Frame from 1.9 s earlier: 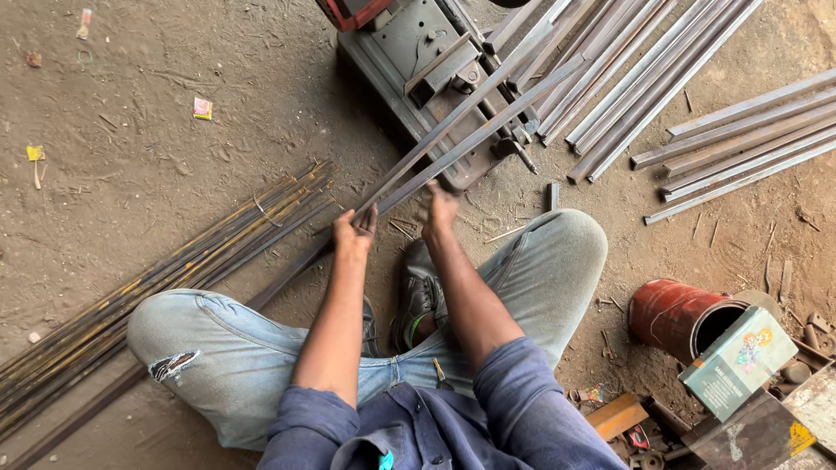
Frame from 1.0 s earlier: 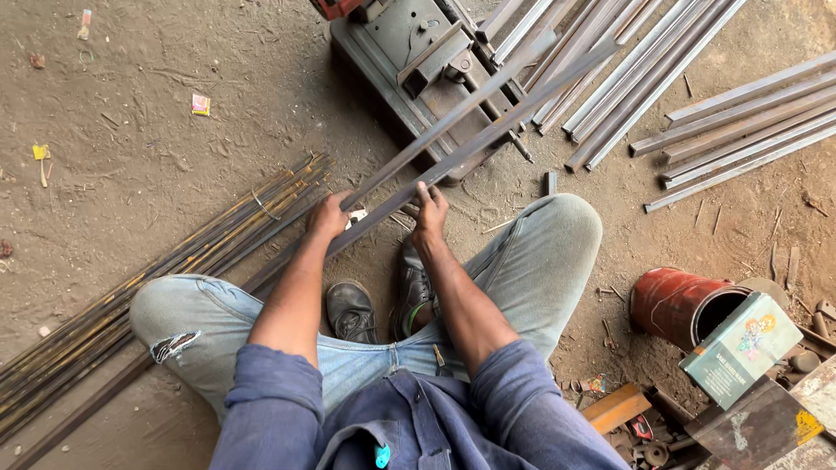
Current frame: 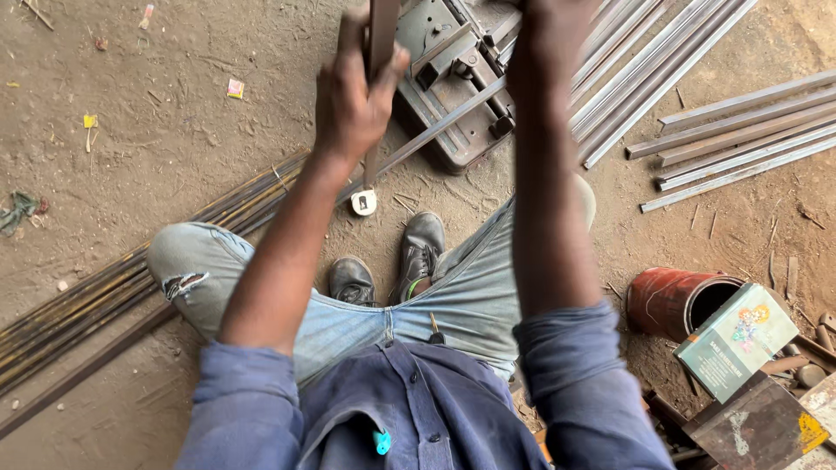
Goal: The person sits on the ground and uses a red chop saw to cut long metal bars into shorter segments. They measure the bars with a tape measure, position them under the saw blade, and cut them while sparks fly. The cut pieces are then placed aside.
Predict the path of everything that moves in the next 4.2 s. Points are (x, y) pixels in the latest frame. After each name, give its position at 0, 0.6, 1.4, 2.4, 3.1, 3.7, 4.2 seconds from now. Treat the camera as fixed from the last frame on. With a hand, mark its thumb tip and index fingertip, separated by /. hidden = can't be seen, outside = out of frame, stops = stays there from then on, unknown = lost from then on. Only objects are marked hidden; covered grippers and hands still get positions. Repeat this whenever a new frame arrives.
shorter flat steel bar: (383, 33) (354, 21) (354, 18) (356, 21) (348, 55) (354, 62) (344, 76)
small white chalk piece: hidden (459, 132) (451, 148) (449, 146) (425, 150) stops
left hand: (401, 48)/(387, 29) (381, 22)/(371, 23) (388, 26)/(378, 25) (393, 36)/(380, 15) (409, 97)/(406, 83) (420, 103)/(415, 95) (412, 104)/(408, 97)
right hand: outside (459, 139)/(463, 120) (453, 148)/(452, 144) (451, 148)/(454, 144) (426, 146)/(428, 143) stops

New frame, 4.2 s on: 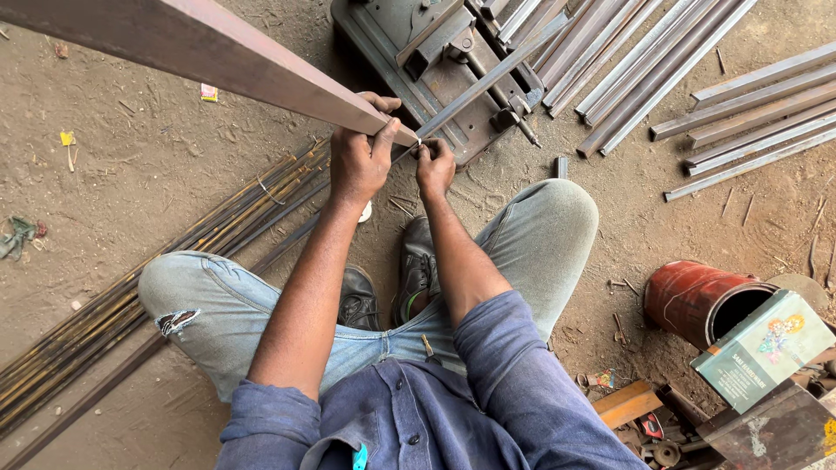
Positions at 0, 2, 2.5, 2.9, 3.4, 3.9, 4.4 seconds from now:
shorter flat steel bar: (313, 94) (489, 72) (405, 103) (342, 72) (255, 88) (264, 76) (300, 77)
left hand: (395, 119)/(390, 110) (320, 90)/(284, 55) (426, 131)/(392, 90) (457, 128)/(431, 101) (365, 104)/(314, 75) (356, 100)/(284, 65) (377, 101)/(353, 105)
right hand: (422, 143)/(422, 140) (471, 77)/(447, 67) (361, 64)/(306, 42) (337, 50)/(260, 39) (248, 75)/(145, 77) (269, 64)/(163, 67) (463, 129)/(451, 117)

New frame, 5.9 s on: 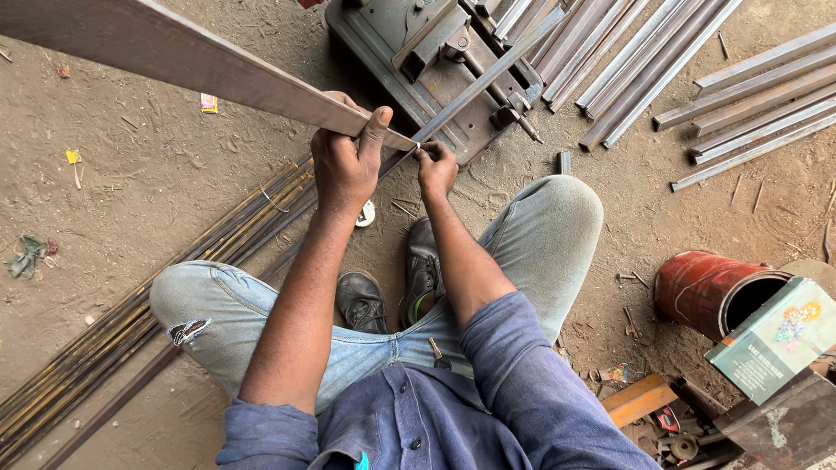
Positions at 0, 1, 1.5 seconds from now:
shorter flat steel bar: (300, 102) (248, 148) (220, 181)
small white chalk piece: (418, 146) (414, 139) (369, 109)
left hand: (388, 110)/(371, 131) (326, 133)/(310, 133) (216, 164)/(210, 170)
right hand: (416, 147)/(422, 144) (412, 141)/(412, 120) (354, 154)/(360, 111)

